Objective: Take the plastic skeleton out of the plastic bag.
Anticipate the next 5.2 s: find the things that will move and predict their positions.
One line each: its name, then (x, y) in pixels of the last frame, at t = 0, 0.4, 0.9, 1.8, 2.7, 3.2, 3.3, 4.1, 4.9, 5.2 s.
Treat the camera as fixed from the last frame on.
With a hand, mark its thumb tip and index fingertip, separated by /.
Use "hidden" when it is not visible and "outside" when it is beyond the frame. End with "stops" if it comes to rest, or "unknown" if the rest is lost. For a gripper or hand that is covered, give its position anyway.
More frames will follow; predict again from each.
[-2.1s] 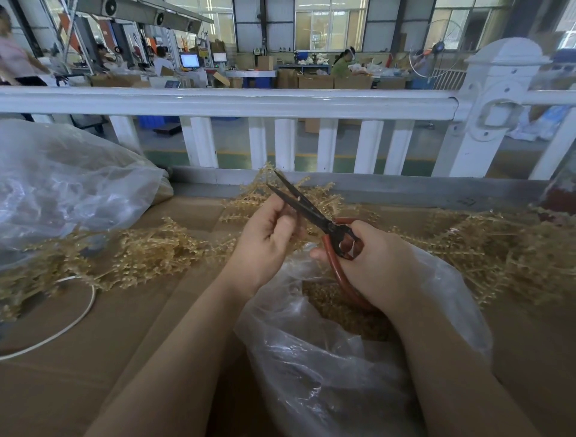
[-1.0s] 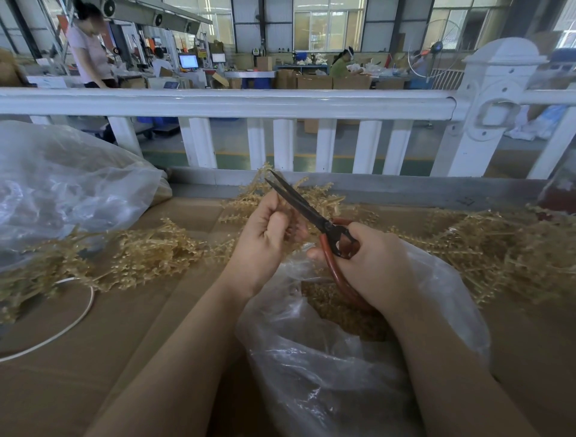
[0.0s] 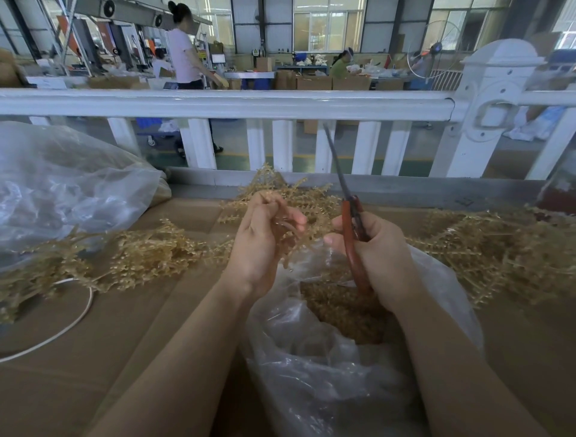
red-handled scissors: (350, 207) (355, 206) (383, 192) (362, 197) (341, 206) (328, 227) (325, 228) (324, 228) (329, 225) (340, 212)
golden plastic sprig skeleton: (304, 232) (310, 231) (321, 229) (293, 203) (284, 213) (258, 191) (255, 192) (254, 192) (263, 205) (287, 209)
left hand: (272, 203)/(283, 208) (271, 202)/(284, 208) (307, 227)/(308, 226) (306, 215)/(309, 221) (312, 223)/(308, 220) (289, 205)/(287, 204) (288, 205)/(287, 205) (287, 205)/(286, 204) (291, 214)/(288, 212) (322, 232)/(318, 224)
right hand: (320, 237)/(330, 229) (323, 234)/(334, 231) (342, 219)/(357, 218) (328, 218)/(344, 214) (311, 229)/(328, 223) (302, 250)/(328, 237) (301, 252)/(325, 236) (301, 253)/(332, 252) (307, 245)/(330, 252) (315, 230)/(325, 239)

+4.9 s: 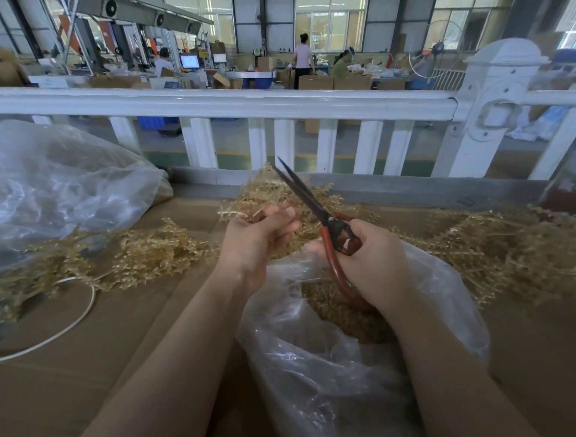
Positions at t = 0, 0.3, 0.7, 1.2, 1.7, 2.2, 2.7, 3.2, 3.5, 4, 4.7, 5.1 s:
red-handled scissors: (331, 223) (343, 211) (343, 210) (332, 226) (330, 226) (332, 226) (331, 226) (332, 225) (333, 225) (333, 225) (334, 225) (331, 231)
golden plastic sprig skeleton: (265, 204) (289, 208) (294, 207) (282, 195) (279, 198) (280, 196) (281, 198) (288, 199) (289, 199) (291, 199) (293, 201) (282, 201)
left hand: (293, 213)/(290, 210) (324, 231)/(320, 223) (314, 217)/(314, 220) (294, 210)/(297, 210) (289, 209)/(290, 207) (291, 206)/(293, 202) (292, 206)/(287, 203) (302, 221)/(298, 216) (303, 220)/(298, 213) (304, 218)/(301, 208) (304, 220)/(301, 210) (285, 211)/(284, 214)
right hand: (309, 243)/(332, 251) (317, 229)/(328, 238) (325, 232)/(331, 239) (308, 243)/(337, 235) (305, 246)/(338, 238) (312, 245)/(344, 245) (312, 245)/(340, 241) (311, 243)/(347, 242) (312, 241)/(347, 243) (312, 246)/(340, 245) (311, 245)/(344, 248) (310, 248)/(339, 241)

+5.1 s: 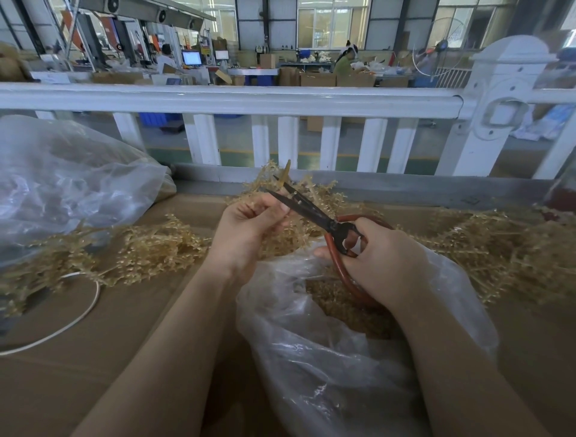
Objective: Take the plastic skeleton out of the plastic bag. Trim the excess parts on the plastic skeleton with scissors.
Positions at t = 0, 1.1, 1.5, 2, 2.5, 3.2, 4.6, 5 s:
red-handled scissors: (335, 229) (334, 227) (334, 227) (334, 226) (335, 226) (356, 209) (368, 205) (372, 202)
golden plastic sprig skeleton: (286, 198) (288, 204) (289, 204) (293, 205) (294, 205) (309, 214) (308, 215) (283, 217)
left hand: (289, 209)/(288, 212) (297, 205)/(301, 205) (293, 206)/(293, 202) (297, 209)/(295, 206) (296, 209)/(295, 203) (297, 217)/(293, 216) (277, 196)/(276, 190) (230, 179)/(238, 169)
right hand: (314, 246)/(342, 239) (313, 242)/(344, 244) (311, 245)/(341, 243) (312, 247)/(341, 250) (312, 248)/(346, 251) (335, 220)/(343, 232) (342, 227)/(342, 227) (345, 222)/(342, 221)

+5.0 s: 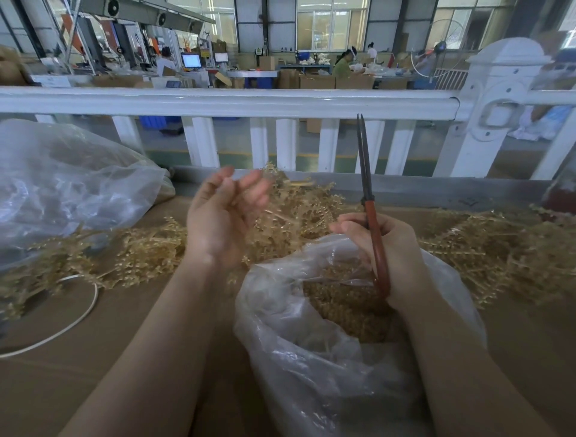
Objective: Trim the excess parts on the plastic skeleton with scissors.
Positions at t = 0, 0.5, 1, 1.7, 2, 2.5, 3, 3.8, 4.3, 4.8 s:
red-handled scissors: (369, 204) (350, 213) (341, 220) (336, 228) (347, 217) (366, 204) (369, 201) (358, 199) (358, 197) (335, 222)
golden plastic sprig skeleton: hidden (119, 242) (238, 234) (267, 232) (284, 213) (320, 226) (318, 235) (302, 205) (298, 207) (256, 194)
left hand: (228, 182)/(236, 171) (101, 222)/(109, 211) (250, 216)/(260, 210) (264, 232)/(265, 221) (263, 205)/(276, 195) (298, 227)/(318, 201) (341, 246)/(338, 247) (327, 228)/(323, 219) (326, 225)/(326, 224) (298, 204)/(295, 197)
right hand: (342, 224)/(339, 222) (332, 232)/(335, 235) (325, 235)/(336, 242) (326, 237)/(341, 246) (325, 229)/(338, 247) (337, 226)/(336, 228) (336, 222)/(338, 219) (324, 232)/(334, 223) (324, 229)/(340, 221) (309, 240)/(330, 232)

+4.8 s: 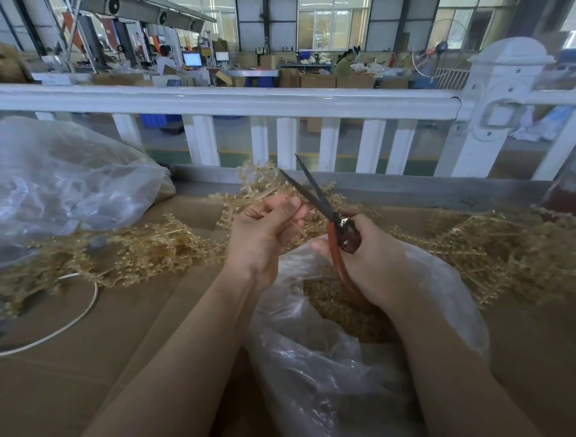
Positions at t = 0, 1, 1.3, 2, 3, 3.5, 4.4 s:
red-handled scissors: (336, 222) (336, 221) (333, 226) (333, 226) (337, 221) (328, 232) (330, 229)
golden plastic sprig skeleton: (256, 193) (253, 193) (258, 193) (260, 193) (283, 206) (278, 199) (283, 201)
left hand: (299, 203)/(296, 197) (298, 207)/(303, 207) (296, 214)/(303, 217) (303, 211)/(309, 210) (240, 180)/(239, 177) (278, 204)/(280, 205) (293, 207)/(298, 203)
right hand: (309, 239)/(331, 232) (310, 243)/(334, 232) (309, 248)/(335, 235) (309, 247)/(339, 248) (314, 245)/(334, 243) (307, 253)/(326, 247) (310, 253)/(328, 236)

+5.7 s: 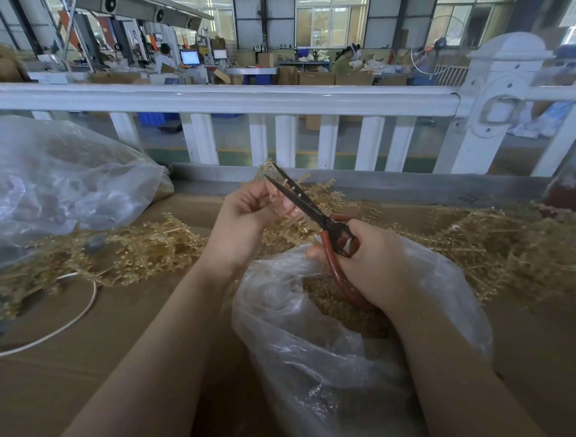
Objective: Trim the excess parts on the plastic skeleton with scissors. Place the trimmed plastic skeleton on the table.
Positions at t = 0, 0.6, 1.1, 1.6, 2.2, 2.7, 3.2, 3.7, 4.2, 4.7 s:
red-handled scissors: (329, 225) (329, 224) (330, 223) (330, 224) (339, 211) (374, 194) (373, 194) (335, 217) (331, 223) (330, 224)
golden plastic sprig skeleton: (286, 198) (290, 204) (292, 208) (292, 209) (309, 225) (322, 212) (319, 208) (274, 186) (269, 185) (268, 183)
left hand: (293, 203)/(298, 199) (295, 209)/(301, 202) (290, 197)/(299, 207) (289, 198)/(302, 204) (295, 205)/(301, 218) (316, 239)/(308, 219) (323, 231)/(323, 224) (288, 200)/(288, 199) (277, 201)/(288, 202) (280, 195)/(290, 196)
right hand: (310, 250)/(333, 245) (308, 250)/(333, 247) (309, 250)/(336, 249) (307, 249)/(330, 244) (313, 230)/(321, 241) (341, 218)/(340, 225) (342, 213)/(341, 220) (310, 238)/(328, 229) (306, 241)/(338, 228) (311, 245)/(337, 235)

